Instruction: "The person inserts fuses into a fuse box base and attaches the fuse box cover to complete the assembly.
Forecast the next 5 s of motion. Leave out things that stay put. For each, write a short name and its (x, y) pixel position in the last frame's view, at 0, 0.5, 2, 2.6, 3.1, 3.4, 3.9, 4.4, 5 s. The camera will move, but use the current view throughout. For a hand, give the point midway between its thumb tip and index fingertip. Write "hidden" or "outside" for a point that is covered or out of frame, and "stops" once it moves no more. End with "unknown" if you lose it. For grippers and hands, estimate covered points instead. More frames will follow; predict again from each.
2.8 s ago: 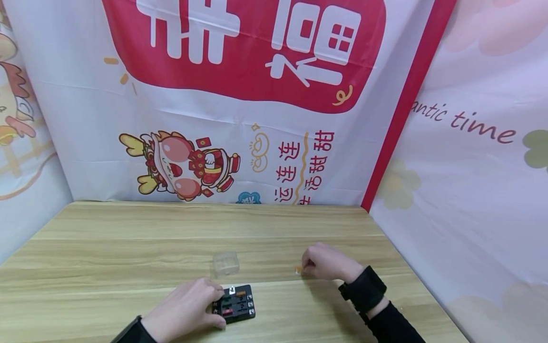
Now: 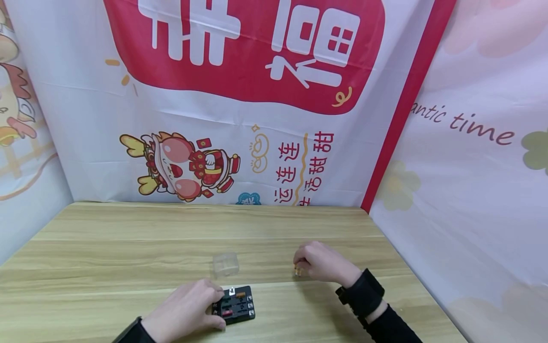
orange blade fuse: hidden hidden (284, 270) (276, 272) (267, 275) (263, 278) (259, 281) (254, 283) (249, 286)
right hand: (294, 264) (292, 265) (280, 266) (272, 269) (263, 273) (259, 277) (255, 278) (251, 281) (245, 285)

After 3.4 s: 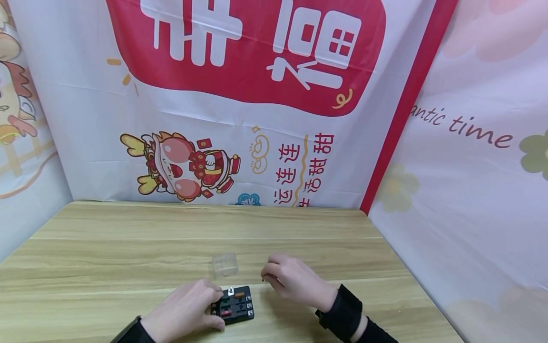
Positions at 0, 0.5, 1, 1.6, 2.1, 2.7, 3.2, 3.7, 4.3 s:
orange blade fuse: (263, 279) (259, 282) (254, 284) (249, 287) hidden hidden hidden hidden hidden
right hand: (259, 277) (255, 279) (251, 281) (245, 286) (235, 294) (235, 298) (233, 300) stops

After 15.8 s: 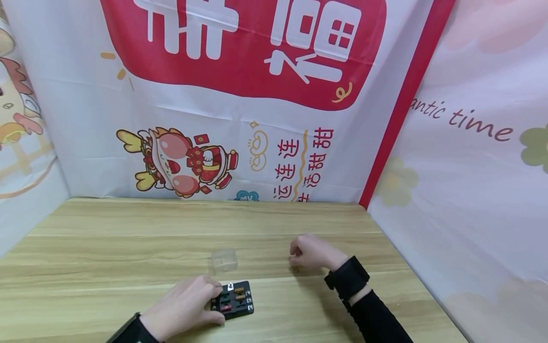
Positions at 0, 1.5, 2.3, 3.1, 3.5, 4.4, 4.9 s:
left hand: (220, 312) (211, 322) stops
right hand: (288, 260) (288, 273) (290, 271) (290, 272) (286, 273) (282, 264) (282, 264)

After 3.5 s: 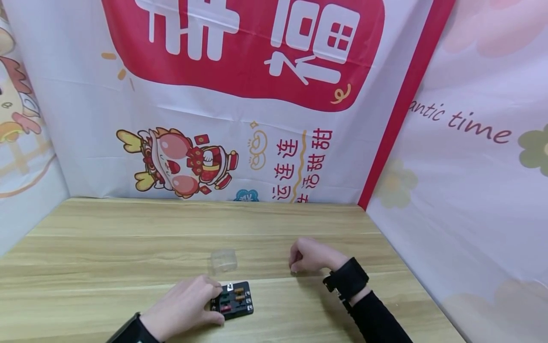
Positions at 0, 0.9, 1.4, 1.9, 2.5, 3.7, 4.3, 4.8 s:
orange blade fuse: hidden (289, 261) (290, 262) (288, 263) (285, 263) (267, 272) (260, 278) (254, 284)
right hand: (289, 268) (285, 259) (285, 259) (285, 259) (280, 261) (263, 268) (255, 275) (251, 282)

